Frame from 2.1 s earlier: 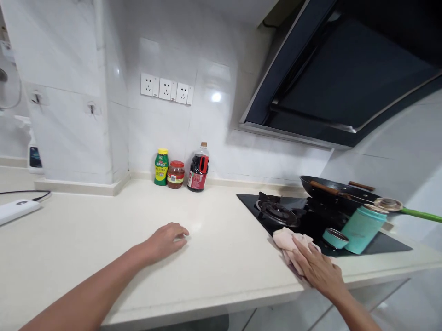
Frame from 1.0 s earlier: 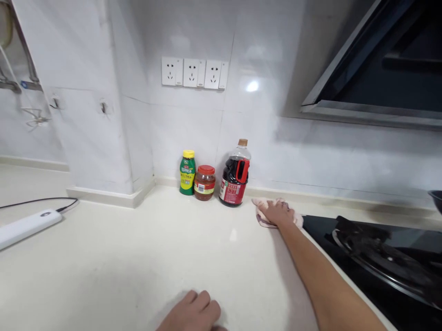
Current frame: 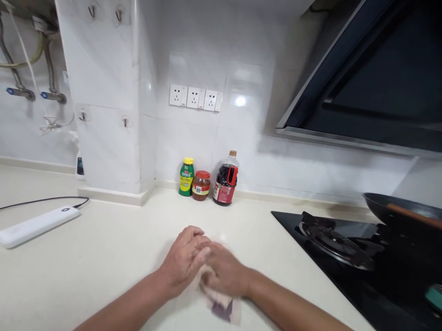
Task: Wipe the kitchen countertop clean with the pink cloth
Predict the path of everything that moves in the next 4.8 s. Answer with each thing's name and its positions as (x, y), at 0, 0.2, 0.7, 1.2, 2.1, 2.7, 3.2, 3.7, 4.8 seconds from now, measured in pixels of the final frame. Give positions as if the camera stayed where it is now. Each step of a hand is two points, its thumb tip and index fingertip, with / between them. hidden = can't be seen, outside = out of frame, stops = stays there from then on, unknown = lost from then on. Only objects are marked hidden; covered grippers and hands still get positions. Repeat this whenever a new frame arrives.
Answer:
pink cloth: (221, 287) (251, 227) (285, 251) (294, 271) outside outside outside outside outside
left hand: (206, 250)/(211, 244) (210, 257)/(213, 256) (210, 259)/(210, 263) (213, 260)/(212, 266) (207, 247)/(201, 257) (209, 248)/(202, 255) (207, 252)/(203, 256) (207, 255)/(204, 258) (217, 267)/(214, 271)
right hand: (203, 278)/(190, 262) (248, 226)/(245, 220) (273, 248)/(274, 236) unknown

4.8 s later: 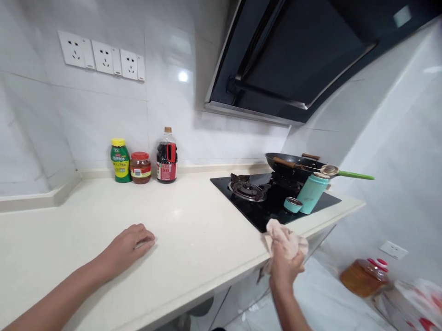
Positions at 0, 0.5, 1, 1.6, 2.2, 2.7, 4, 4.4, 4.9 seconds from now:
pink cloth: (283, 244) (198, 304) (170, 318) outside (252, 254) (242, 237) (185, 195) (163, 199) (106, 202)
left hand: (154, 241)/(153, 246) (150, 243)/(151, 247) (145, 245)/(149, 246) (144, 246)/(147, 247) (145, 246)/(149, 247) (150, 255)/(153, 256) (168, 274)/(164, 261) (170, 265)/(166, 263) unknown
right hand: (277, 240)/(299, 249) (189, 327)/(209, 301) unknown

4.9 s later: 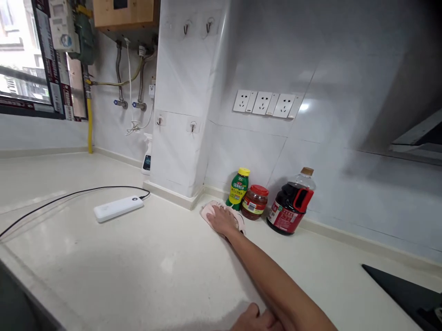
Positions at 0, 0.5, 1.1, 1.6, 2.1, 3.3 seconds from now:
pink cloth: (222, 217) (204, 253) outside outside (279, 310) outside
right hand: (208, 216)/(213, 210) (205, 268)/(201, 246) outside outside (248, 306)/(250, 277) outside

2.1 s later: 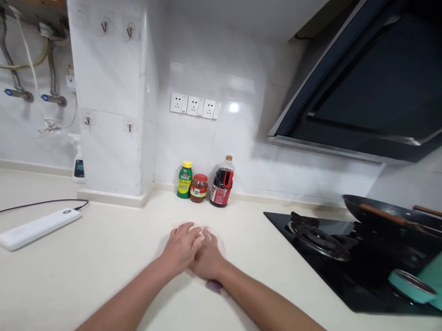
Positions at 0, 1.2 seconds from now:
pink cloth: (213, 258) (219, 318)
left hand: (200, 238)/(202, 231) (224, 258)/(225, 255)
right hand: (192, 265)/(194, 246) outside/(205, 288)

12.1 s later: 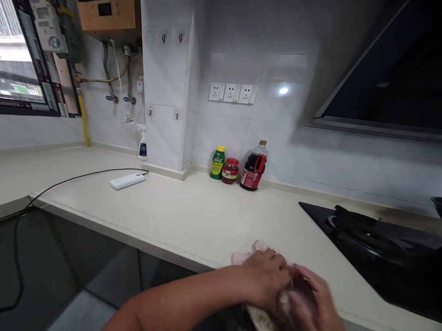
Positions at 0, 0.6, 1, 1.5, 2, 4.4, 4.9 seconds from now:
pink cloth: (266, 287) (215, 260) (147, 239) (222, 219) (283, 259) (308, 248) (199, 217)
left hand: (288, 328)/(289, 277) (153, 207)/(154, 202) (144, 199)/(150, 196) (153, 208)/(153, 204) (157, 211)/(157, 204) unknown
right hand: (298, 294)/(298, 269) (212, 279)/(213, 245) (127, 244)/(132, 217) (218, 213)/(212, 208) (278, 262)/(278, 248) (287, 228)/(296, 221) (182, 216)/(184, 204)

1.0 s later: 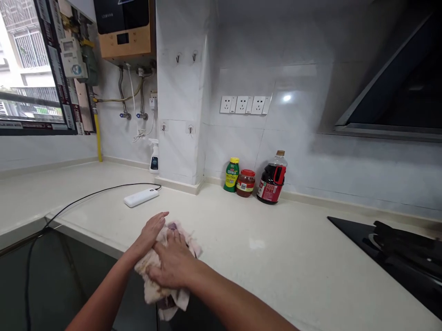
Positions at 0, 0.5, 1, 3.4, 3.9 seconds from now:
pink cloth: (168, 267) (247, 239) (329, 291) (357, 277) (222, 237)
left hand: (162, 218)/(167, 213) (172, 229)/(171, 222) (177, 232)/(175, 222) unknown
right hand: (148, 274)/(151, 240) (243, 232)/(234, 226) (324, 296)/(319, 276) (325, 250)/(334, 241) (204, 237)/(204, 222)

